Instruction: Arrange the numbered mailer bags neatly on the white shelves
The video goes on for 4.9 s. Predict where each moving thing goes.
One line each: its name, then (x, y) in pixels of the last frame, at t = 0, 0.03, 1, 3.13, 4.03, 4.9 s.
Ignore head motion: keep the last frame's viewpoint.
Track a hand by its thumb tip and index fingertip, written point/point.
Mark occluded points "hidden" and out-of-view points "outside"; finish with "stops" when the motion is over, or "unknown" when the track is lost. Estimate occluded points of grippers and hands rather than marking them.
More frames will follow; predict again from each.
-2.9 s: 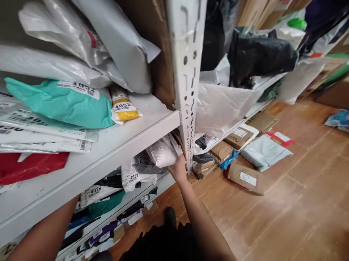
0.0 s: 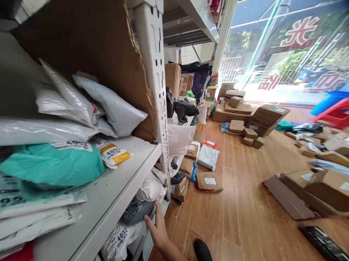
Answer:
teal mailer bag: (55, 165) (55, 165) (55, 165) (55, 165) (34, 185) (37, 197)
small yellow and white packet: (112, 153) (112, 153) (112, 153) (99, 168) (89, 169) (92, 175)
long white padded mailer: (44, 131) (44, 131) (44, 131) (64, 134) (53, 159) (53, 159)
glossy white padded mailer: (65, 100) (65, 100) (65, 100) (72, 111) (72, 136) (72, 136)
dark gray mailer bag: (136, 211) (136, 211) (133, 220) stops
puffy white mailer bag: (151, 188) (151, 188) (146, 199) (139, 203) stops
right hand: (146, 220)/(153, 204) (145, 216)/(153, 201) (160, 185)/(157, 187) (96, 182)/(94, 168) (88, 170)/(90, 171) (94, 180)/(93, 165)

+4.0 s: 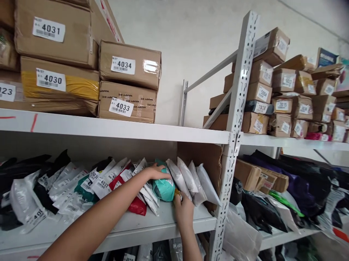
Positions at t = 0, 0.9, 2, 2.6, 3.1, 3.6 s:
teal mailer bag: (164, 185) (163, 190) (165, 182) (165, 175) (165, 177) (161, 185)
small yellow and white packet: (178, 194) (176, 198) (149, 189) (155, 185) (157, 192) (146, 190)
bunch of flat white mailers: (147, 188) (147, 188) (139, 186) (146, 193) (146, 193) (132, 191)
left hand: (170, 179)/(165, 167) (172, 187)/(169, 175) (160, 156)/(157, 161) (151, 181)/(152, 178) (155, 187)/(154, 174) (145, 183)/(144, 174)
right hand: (178, 194)/(174, 195) (176, 201)/(176, 194) (150, 197)/(149, 187) (154, 184)/(155, 183) (162, 207)/(159, 185) (147, 199)/(145, 190)

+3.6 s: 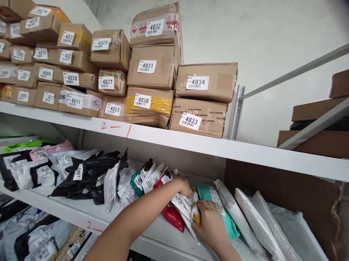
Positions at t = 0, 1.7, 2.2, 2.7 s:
small yellow and white packet: (196, 209) (202, 219) stops
red mailer bag: (171, 207) (167, 191) (172, 190) (170, 199)
bunch of flat white mailers: (184, 204) (180, 188) (184, 185) (184, 190)
white mailer labeled 4037: (153, 179) (155, 195) stops
left hand: (194, 199)/(191, 188) (161, 177)/(162, 178) unknown
right hand: (198, 220)/(194, 207) (174, 205)/(175, 201) (178, 197)/(174, 200) (183, 214)/(193, 191)

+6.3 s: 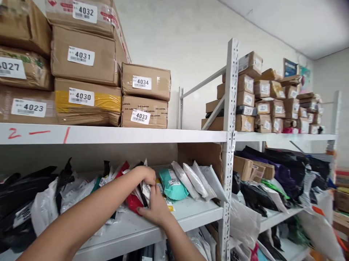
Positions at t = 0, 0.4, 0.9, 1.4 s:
teal mailer bag: (173, 184) (173, 184) (173, 184) (165, 180)
small yellow and white packet: (165, 197) (160, 191) (159, 200) (159, 203)
red mailer bag: (131, 194) (130, 187) stops
left hand: (154, 184)/(155, 186) (151, 195)/(152, 186) (159, 194)/(159, 193) (157, 191)/(157, 188)
right hand: (140, 210)/(150, 186) (167, 206)/(162, 202) (162, 203)/(159, 198) (164, 192)/(169, 178)

